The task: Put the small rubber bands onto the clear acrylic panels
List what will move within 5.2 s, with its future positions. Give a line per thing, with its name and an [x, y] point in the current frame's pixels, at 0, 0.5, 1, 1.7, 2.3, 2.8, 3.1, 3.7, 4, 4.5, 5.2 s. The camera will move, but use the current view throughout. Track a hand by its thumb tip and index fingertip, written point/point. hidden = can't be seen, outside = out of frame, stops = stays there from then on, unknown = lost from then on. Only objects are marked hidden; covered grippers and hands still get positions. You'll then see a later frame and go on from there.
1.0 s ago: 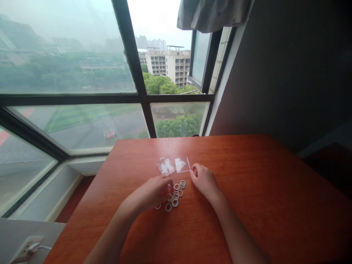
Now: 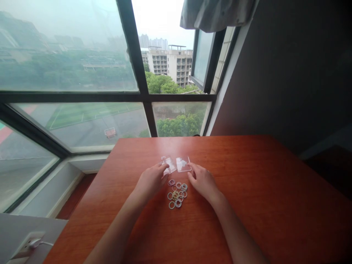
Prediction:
left hand: [167, 174]/[169, 170] [166, 177]/[167, 181] [170, 196]/[172, 188] [178, 192]/[181, 190] [168, 197]/[170, 193] [172, 193]/[174, 191] [167, 191]/[167, 192] [172, 197]/[170, 198] [169, 191]/[168, 194] [164, 187]/[162, 192] [178, 179]/[178, 180]
right hand: [190, 173]/[187, 166] [192, 176]/[190, 178] [183, 189]/[183, 182] [187, 190]/[182, 188] [193, 195]/[189, 188] [187, 191]/[186, 188] [183, 207]/[186, 201] [192, 183]/[191, 184] [190, 187]/[190, 188] [185, 188]/[187, 188] [185, 179]/[186, 181]

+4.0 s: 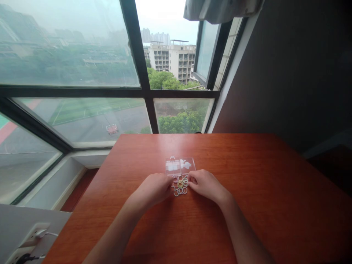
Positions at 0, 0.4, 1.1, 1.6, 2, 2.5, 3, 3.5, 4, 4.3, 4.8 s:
left hand: [170, 187]/[169, 190] [166, 183]/[164, 188] [179, 176]/[179, 177] [173, 168]/[174, 170] [165, 163]/[166, 164] [164, 162]/[165, 162] [168, 164]/[169, 163] [177, 169]/[178, 171] [181, 173]/[181, 176] [181, 173]/[181, 176] [166, 162]/[167, 164]
right hand: [191, 183]/[191, 185] [187, 185]/[189, 185] [186, 175]/[187, 177] [187, 174]/[187, 176] [188, 175]/[188, 177] [188, 182]/[188, 185] [189, 184]/[189, 187] [188, 172]/[188, 173] [186, 172]/[186, 173] [186, 172]/[185, 173] [187, 175]/[187, 177]

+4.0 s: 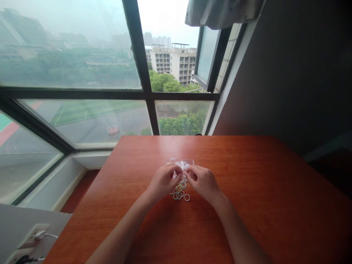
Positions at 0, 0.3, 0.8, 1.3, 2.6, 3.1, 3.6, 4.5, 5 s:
white rubber band: [186, 197] [186, 197] [186, 197] [186, 197] [184, 173] [173, 164] hidden hidden hidden
left hand: [181, 175]/[181, 177] [182, 175]/[181, 178] [167, 164]/[167, 165] [165, 164]/[167, 164] [183, 175]/[182, 176] [172, 166]/[171, 169] [167, 164]/[166, 165] [170, 165]/[169, 167] [172, 167]/[173, 167]
right hand: [187, 173]/[186, 175] [186, 174]/[186, 175] [188, 177]/[187, 178] [191, 188]/[189, 191] [187, 174]/[187, 175] [187, 175]/[186, 176] [186, 179]/[184, 180] [182, 182]/[182, 184] [184, 180]/[183, 181]

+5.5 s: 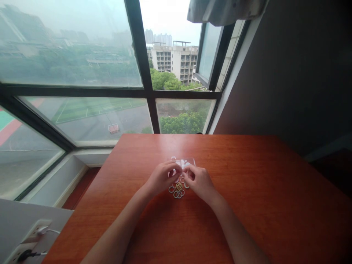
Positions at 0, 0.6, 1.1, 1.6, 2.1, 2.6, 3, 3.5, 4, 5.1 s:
left hand: [179, 173]/[181, 175] [167, 163]/[168, 163] [167, 162]/[168, 162] [170, 163]/[171, 164] [179, 171]/[178, 173] [168, 163]/[169, 164] [166, 161]/[167, 162] [168, 162]/[168, 163] [170, 163]/[171, 165] [182, 171]/[180, 174]
right hand: [185, 175]/[183, 175] [185, 175]/[184, 176] [183, 181]/[183, 183] [183, 178]/[183, 180] [183, 175]/[182, 178] [182, 176]/[181, 179] [182, 177]/[181, 179] [186, 189]/[183, 192] [186, 184]/[186, 186] [186, 171]/[185, 172]

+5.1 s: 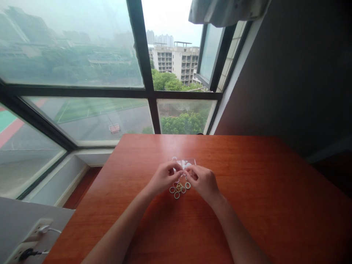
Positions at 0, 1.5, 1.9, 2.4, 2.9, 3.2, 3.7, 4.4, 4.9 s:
purple rubber band: [176, 180] [176, 180] [176, 180] [176, 180] [176, 180] [176, 180] [179, 176] [182, 170] hidden
left hand: [183, 171]/[181, 174] [169, 164]/[171, 165] [169, 165]/[171, 166] [169, 166]/[172, 167] [169, 166]/[171, 166] [169, 166]/[171, 166] [170, 167]/[172, 167] [177, 170]/[179, 172] [173, 163]/[175, 162]
right hand: [187, 172]/[186, 173] [189, 183]/[188, 186] [187, 183]/[186, 184] [189, 180]/[189, 182] [190, 180]/[188, 181] [183, 181]/[178, 182] [184, 181]/[182, 182] [186, 172]/[183, 171] [183, 183]/[182, 183]

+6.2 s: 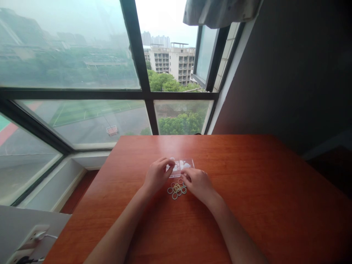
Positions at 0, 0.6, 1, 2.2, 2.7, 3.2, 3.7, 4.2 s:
left hand: [172, 166]/[175, 167] [170, 164]/[173, 162] [172, 168]/[176, 166] [172, 165]/[176, 164] [170, 165]/[173, 163] [170, 166]/[173, 164] [169, 167]/[174, 165] [179, 170]/[179, 173]
right hand: [183, 176]/[181, 177] [182, 183]/[182, 184] [183, 179]/[182, 181] [184, 176]/[182, 177] [180, 181]/[179, 183] [176, 183]/[180, 188] [176, 185]/[178, 188] [185, 171]/[185, 173]

